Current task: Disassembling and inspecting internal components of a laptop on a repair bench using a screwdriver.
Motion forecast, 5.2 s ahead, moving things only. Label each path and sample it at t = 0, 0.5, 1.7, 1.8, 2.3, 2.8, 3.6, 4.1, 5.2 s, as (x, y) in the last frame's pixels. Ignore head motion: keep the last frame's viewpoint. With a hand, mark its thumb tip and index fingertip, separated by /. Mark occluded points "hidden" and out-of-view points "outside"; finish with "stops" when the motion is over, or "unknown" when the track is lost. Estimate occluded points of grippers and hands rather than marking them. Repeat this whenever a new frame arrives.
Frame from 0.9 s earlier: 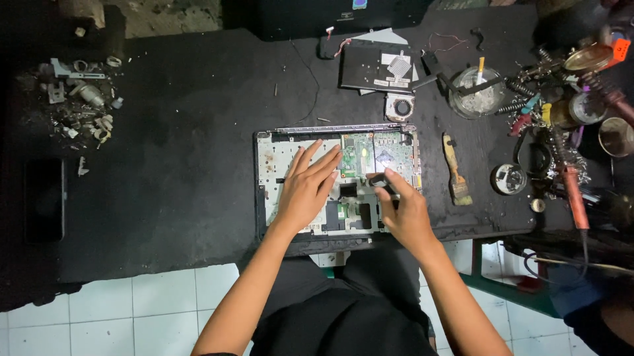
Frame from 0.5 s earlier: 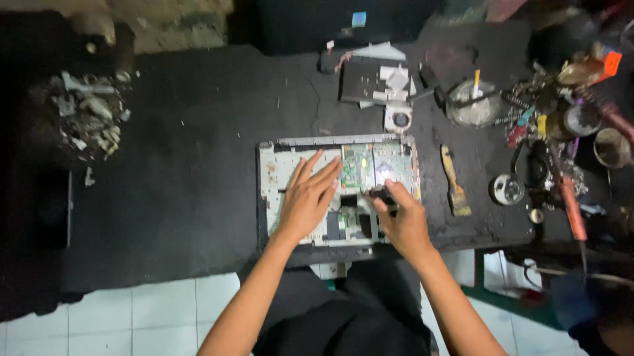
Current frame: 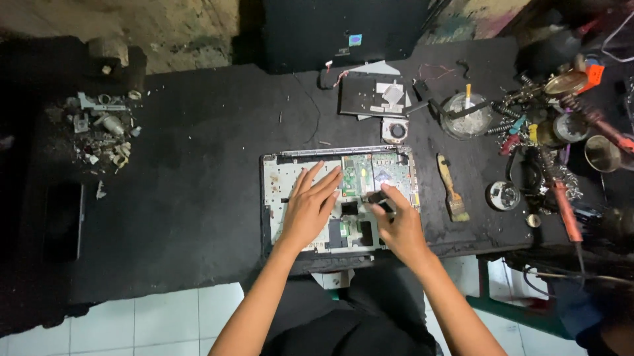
black and silver screwdriver: (377, 198) (373, 197) (370, 198) (369, 200) (366, 198) (368, 201) (435, 201) (425, 209) (388, 161)
right hand: (376, 209)/(385, 186) (370, 206)/(381, 184) (361, 207)/(371, 188) (372, 212)/(371, 199) (367, 210)/(369, 194) (370, 209)/(372, 194) (425, 208)/(420, 196) (415, 212)/(410, 206) (368, 152)/(385, 151)

